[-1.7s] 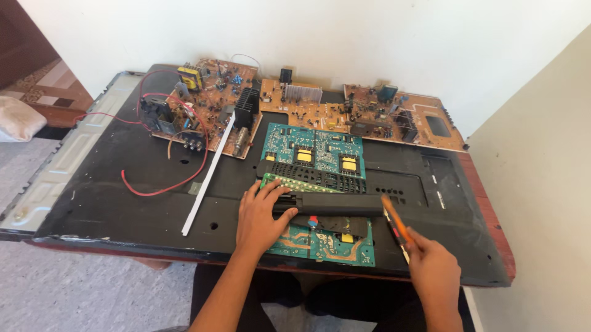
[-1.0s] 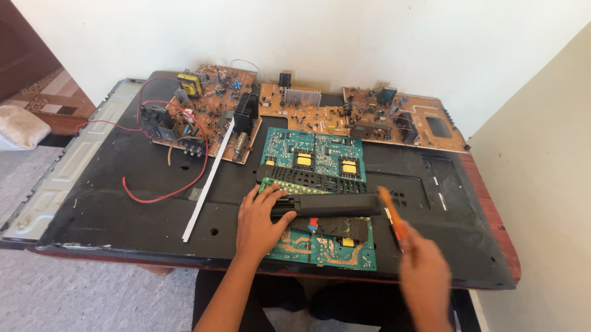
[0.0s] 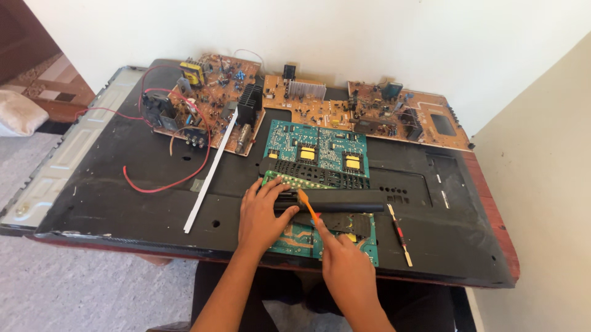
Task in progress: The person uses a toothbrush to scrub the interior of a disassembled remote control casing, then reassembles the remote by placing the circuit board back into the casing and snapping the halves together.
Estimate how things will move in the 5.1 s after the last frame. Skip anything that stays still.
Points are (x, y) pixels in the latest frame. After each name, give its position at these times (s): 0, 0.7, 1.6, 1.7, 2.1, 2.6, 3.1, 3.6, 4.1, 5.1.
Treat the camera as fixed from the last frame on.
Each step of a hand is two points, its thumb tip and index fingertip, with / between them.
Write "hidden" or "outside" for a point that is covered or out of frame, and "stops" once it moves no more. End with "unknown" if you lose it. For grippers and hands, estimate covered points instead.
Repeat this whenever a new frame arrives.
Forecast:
orange toothbrush: (313, 213) (315, 207) (328, 210) (333, 208) (371, 209) (422, 192) (414, 194) stops
perforated black remote front casing: (316, 174) (316, 174) (316, 174) (316, 174) (316, 174) (316, 174) (316, 174) (316, 174) (316, 175) (338, 120)
left hand: (297, 209)/(286, 187) (296, 210)/(276, 174) (297, 209)/(280, 175) (297, 210)/(281, 176) (297, 210)/(286, 184) (296, 209)/(286, 185) (290, 214)/(297, 185) (290, 220)/(295, 201) (302, 171)/(305, 160) (322, 132)/(314, 120)
right hand: (326, 249)/(320, 219) (344, 230)/(325, 209) (357, 228)/(342, 211) (368, 230)/(348, 210) (398, 238)/(382, 216) (430, 222)/(430, 200) (425, 222)/(424, 201) (424, 219)/(424, 201) (425, 220)/(425, 202) (429, 217)/(431, 202)

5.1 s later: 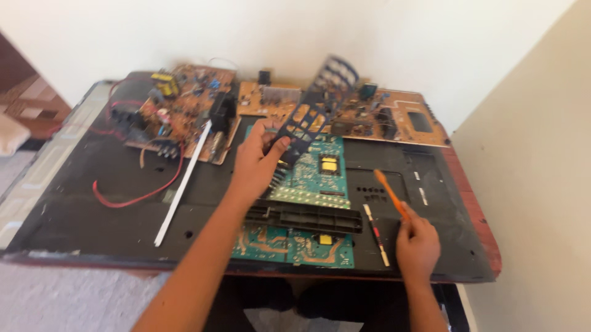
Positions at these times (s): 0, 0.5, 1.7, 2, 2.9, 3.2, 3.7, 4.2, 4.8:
orange toothbrush: (393, 197) (320, 207) (343, 196) (339, 202) (321, 232) (307, 226) (315, 227) (343, 232) (354, 234)
perforated black remote front casing: (302, 126) (267, 178) (293, 213) (299, 216) (302, 217) stops
left hand: (287, 139)/(280, 127) (259, 162)/(278, 164) (267, 231)/(236, 187) (273, 228)/(246, 185) (280, 229)/(260, 196) stops
right hand: (405, 219)/(406, 203) (317, 233)/(330, 210) (349, 234)/(353, 192) (347, 236)/(346, 199) (342, 263)/(331, 233) (324, 260)/(316, 231) (332, 258)/(324, 228) (363, 262)/(354, 235) (375, 262)/(365, 235)

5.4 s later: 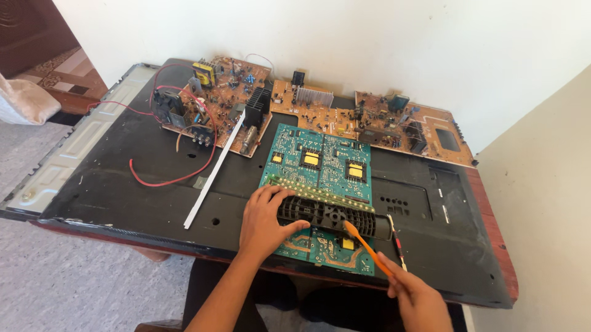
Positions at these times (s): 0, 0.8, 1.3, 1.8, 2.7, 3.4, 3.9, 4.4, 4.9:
orange toothbrush: (368, 249) (344, 231) (337, 227) (338, 231) (363, 244) (387, 240) (394, 241) (364, 241) (370, 241)
right hand: (394, 282)/(383, 253) (360, 261)/(355, 233) (344, 261)/(345, 236) (345, 264)/(346, 239) (379, 272)/(374, 247) (402, 269)/(400, 248) (409, 271)/(407, 249) (377, 270)/(378, 248) (385, 271)/(386, 249)

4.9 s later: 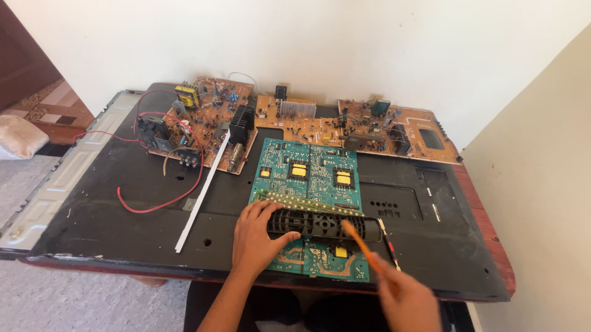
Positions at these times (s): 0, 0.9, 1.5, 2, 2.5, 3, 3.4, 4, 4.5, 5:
orange toothbrush: (363, 247) (381, 251) (393, 246) (379, 245) (373, 245) (357, 245) (383, 250) (316, 242) (308, 240) (300, 230)
left hand: (301, 238)/(281, 207) (301, 238)/(281, 209) (300, 238)/(280, 208) (301, 238)/(282, 207) (301, 238)/(280, 208) (303, 238)/(282, 208) (302, 238)/(282, 207) (299, 239)/(279, 208) (300, 238)/(274, 198) (295, 233)/(261, 193)
right hand: (380, 276)/(379, 254) (397, 282)/(393, 258) (406, 277)/(405, 255) (389, 275)/(388, 251) (386, 278)/(385, 253) (372, 279)/(370, 251) (395, 278)/(393, 255) (334, 267)/(328, 242) (330, 262)/(322, 240) (325, 245)/(315, 227)

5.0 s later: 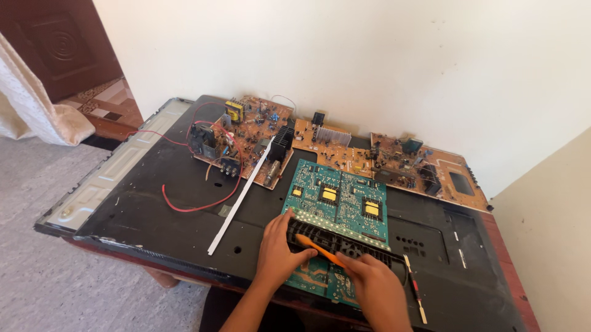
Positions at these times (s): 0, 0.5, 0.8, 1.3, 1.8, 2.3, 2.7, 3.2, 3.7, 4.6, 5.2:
orange toothbrush: (324, 253) (316, 252) (322, 232) (315, 232) (328, 232) (326, 243) (308, 249) (332, 249) (353, 251) (345, 262) (371, 270)
left hand: (318, 255)/(290, 211) (316, 257)/(287, 204) (317, 256)/(287, 205) (318, 254)/(290, 207) (316, 252)/(294, 213) (316, 252)/(297, 219) stops
right hand: (348, 272)/(339, 252) (340, 269)/(332, 252) (344, 251)/(336, 237) (337, 253)/(328, 237) (347, 252)/(340, 237) (346, 265)/(340, 250) (327, 276)/(321, 256) (345, 276)/(341, 252) (367, 276)/(364, 253) (359, 292)/(356, 270) (398, 287)/(389, 270)

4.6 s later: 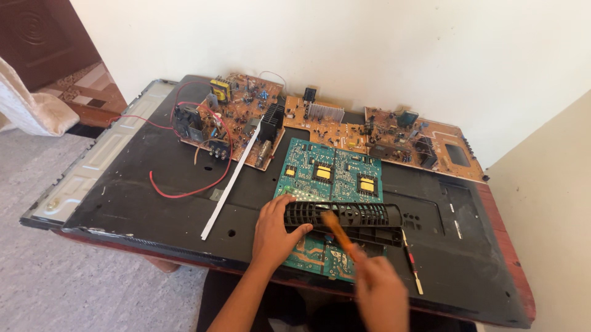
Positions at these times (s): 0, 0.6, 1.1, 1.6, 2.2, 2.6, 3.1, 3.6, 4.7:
orange toothbrush: (343, 238) (369, 244) (365, 238) (369, 235) (368, 234) (364, 237) (358, 241) (364, 239) (370, 234)
right hand: (357, 266)/(353, 245) (396, 259)/(386, 243) (391, 252)/(382, 237) (394, 250)/(383, 236) (392, 250)/(383, 238) (387, 252)/(380, 238) (383, 251)/(374, 239) (389, 249)/(380, 237) (393, 246)/(385, 235)

